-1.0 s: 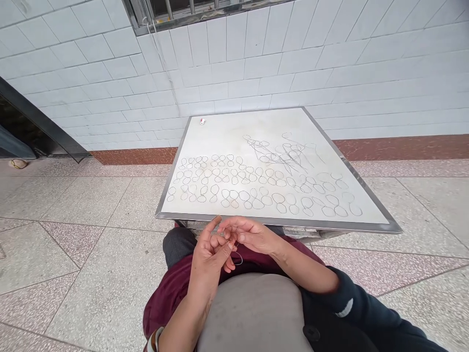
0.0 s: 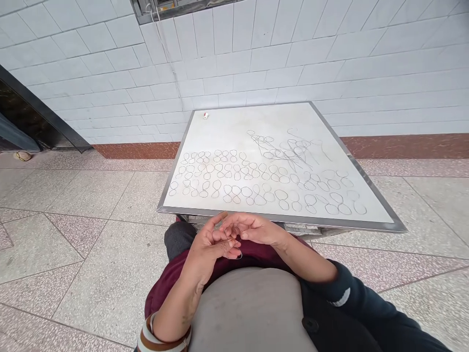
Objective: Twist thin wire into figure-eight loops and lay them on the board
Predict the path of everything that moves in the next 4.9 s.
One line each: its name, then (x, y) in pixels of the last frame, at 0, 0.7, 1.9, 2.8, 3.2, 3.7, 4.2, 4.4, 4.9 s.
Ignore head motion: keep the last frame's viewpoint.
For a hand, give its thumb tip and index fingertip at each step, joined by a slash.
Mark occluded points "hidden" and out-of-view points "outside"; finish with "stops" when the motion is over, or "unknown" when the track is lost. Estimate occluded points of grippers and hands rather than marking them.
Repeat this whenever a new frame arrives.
thin wire piece: (238, 252) (223, 233) (220, 234) (225, 238) (226, 244) (227, 243) (225, 241) stops
left hand: (238, 240)/(227, 215) (216, 224)/(203, 208) (215, 225)/(203, 211) (219, 232)/(208, 215) (222, 238)/(212, 222) (219, 239)/(207, 220) (222, 238)/(214, 224) stops
right hand: (241, 236)/(223, 230) (226, 230)/(226, 230) (222, 227)/(222, 230) (222, 226)/(223, 231) (224, 234)/(225, 242) (227, 230)/(226, 233) (226, 231)/(226, 237) (225, 232)/(225, 237) (224, 229)/(224, 234)

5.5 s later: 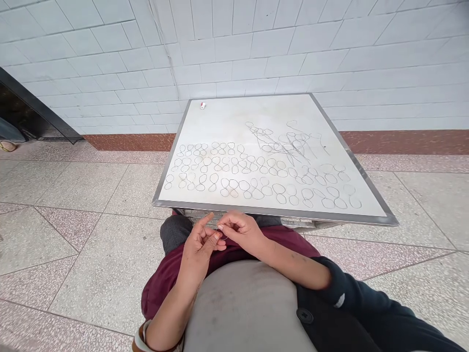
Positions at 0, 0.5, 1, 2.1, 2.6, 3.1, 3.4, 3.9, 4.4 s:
left hand: (220, 232)/(214, 216) (214, 232)/(208, 214) (213, 233)/(207, 215) (213, 232)/(206, 216) (214, 231)/(207, 217) (210, 233)/(205, 218) (212, 234)/(207, 219) (213, 234)/(207, 218) (213, 233)/(206, 215)
right hand: (220, 225)/(219, 230) (222, 230)/(217, 226) (221, 229)/(217, 230) (222, 227)/(220, 228) (221, 225)/(220, 226) (217, 247)/(211, 223) (219, 242)/(212, 225) (220, 240)/(213, 228) (220, 238)/(215, 225)

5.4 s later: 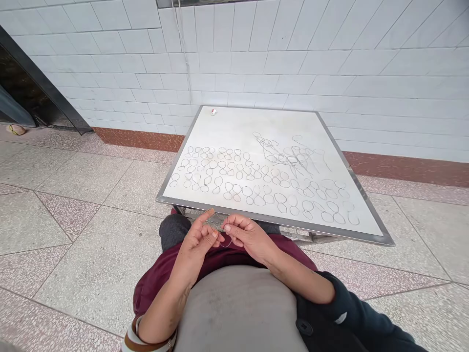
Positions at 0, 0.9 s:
thin wire piece: (225, 240) (233, 226)
right hand: (225, 226)/(223, 228) (240, 210)/(237, 216)

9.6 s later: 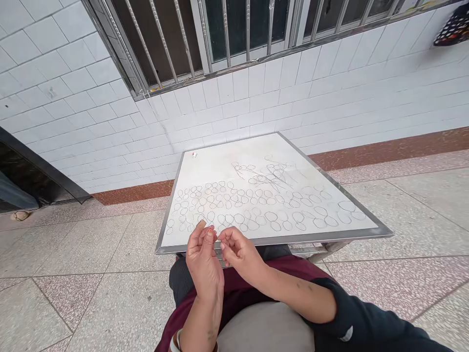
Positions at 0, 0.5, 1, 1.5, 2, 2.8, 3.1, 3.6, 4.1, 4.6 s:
thin wire piece: (217, 240) (214, 244) (213, 245) (215, 252) (221, 249) (223, 247) (224, 249) (225, 252) stops
left hand: (210, 230)/(201, 223) (207, 233)/(195, 225) (207, 234)/(194, 223) (200, 245)/(187, 228) (208, 246)/(194, 228) (220, 251)/(203, 226) (220, 252)/(208, 227) (224, 251)/(211, 228) (222, 251)/(212, 229) (217, 248)/(205, 230)
right hand: (218, 246)/(219, 242) (216, 251)/(216, 246) (220, 255)/(215, 251) (230, 256)/(229, 258) (238, 230)/(235, 237) (233, 244)/(226, 245) (232, 245)/(223, 246) (232, 247)/(222, 252) (233, 246)/(223, 257) (227, 245)/(228, 252)

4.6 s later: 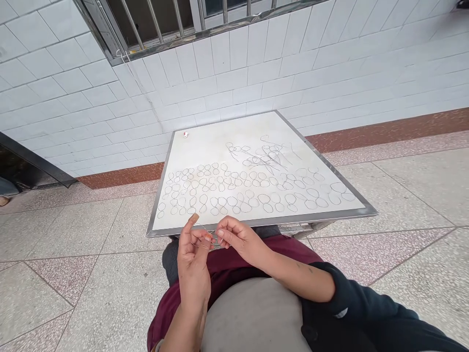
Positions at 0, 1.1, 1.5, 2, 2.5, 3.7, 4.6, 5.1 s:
thin wire piece: (215, 239) (218, 240) (215, 241) (215, 239) (215, 239) (215, 240) (205, 238) (205, 235)
left hand: (207, 234)/(195, 216) (213, 240)/(203, 221) (210, 241)/(202, 222) (212, 242)/(203, 223) (213, 242)/(204, 224) (210, 239)/(203, 221) (205, 236)/(194, 204) (206, 235)/(194, 201)
right hand: (217, 231)/(219, 237) (223, 225)/(219, 235) (221, 227)/(217, 235) (220, 227)/(218, 235) (220, 227)/(219, 236) (220, 228)/(215, 233) (207, 237)/(204, 235) (204, 234)/(207, 235)

